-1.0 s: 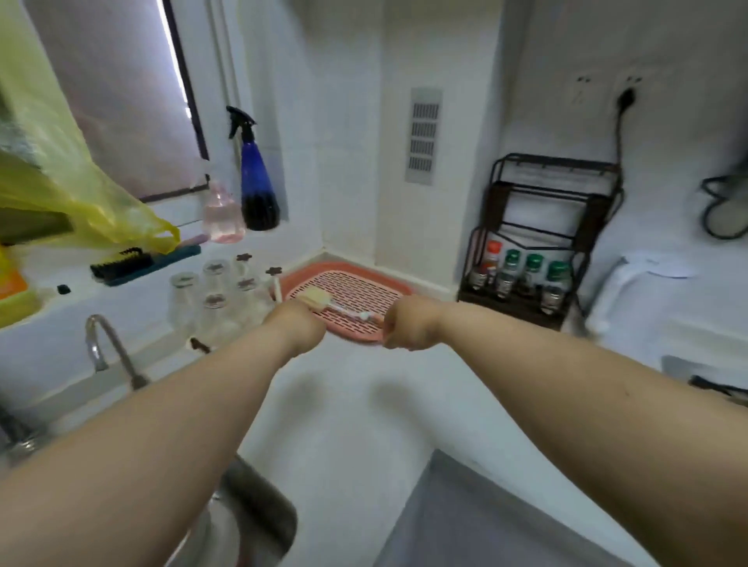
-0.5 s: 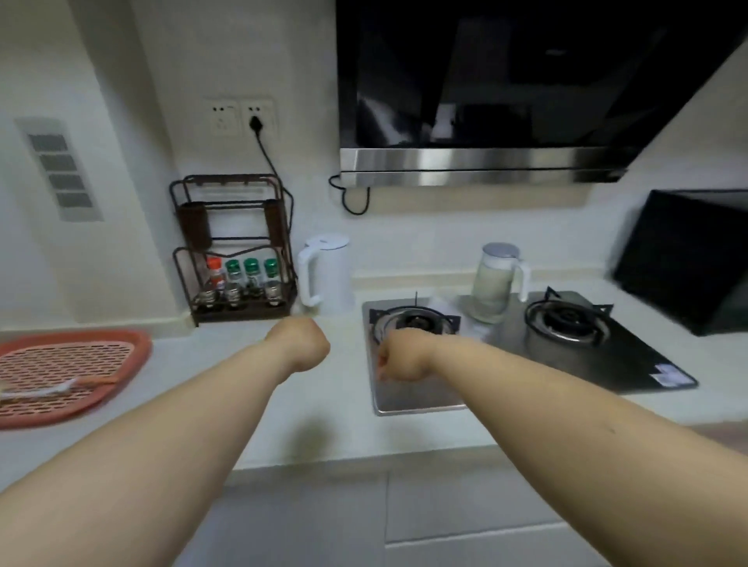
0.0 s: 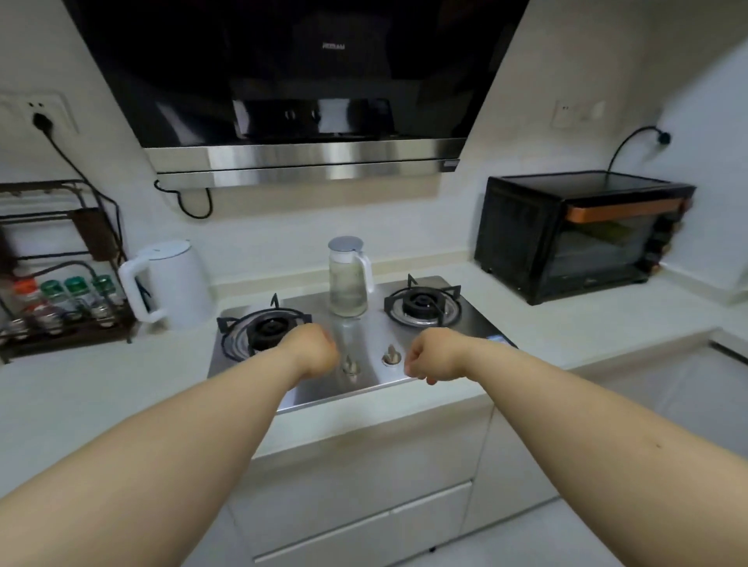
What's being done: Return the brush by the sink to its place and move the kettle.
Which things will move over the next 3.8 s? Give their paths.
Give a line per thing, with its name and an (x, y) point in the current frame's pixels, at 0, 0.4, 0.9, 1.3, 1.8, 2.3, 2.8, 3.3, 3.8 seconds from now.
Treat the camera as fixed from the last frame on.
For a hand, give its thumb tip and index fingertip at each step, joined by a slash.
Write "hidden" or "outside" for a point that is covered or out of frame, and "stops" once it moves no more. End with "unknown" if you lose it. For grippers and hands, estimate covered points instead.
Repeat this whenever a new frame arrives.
glass pitcher with grey lid: (347, 277) (347, 277) (347, 277) (350, 278) (312, 281) (87, 364) outside outside outside
left hand: (334, 351)/(338, 355) (330, 309)/(326, 301) (329, 269)/(316, 253) (335, 270)/(335, 253) (301, 278)/(289, 254) (52, 370)/(31, 337) outside outside outside
right hand: (414, 369)/(417, 374) (391, 315)/(397, 302) (361, 266)/(372, 259) (357, 265)/(360, 261) (328, 261)/(332, 256) (103, 324)/(100, 320) outside outside outside

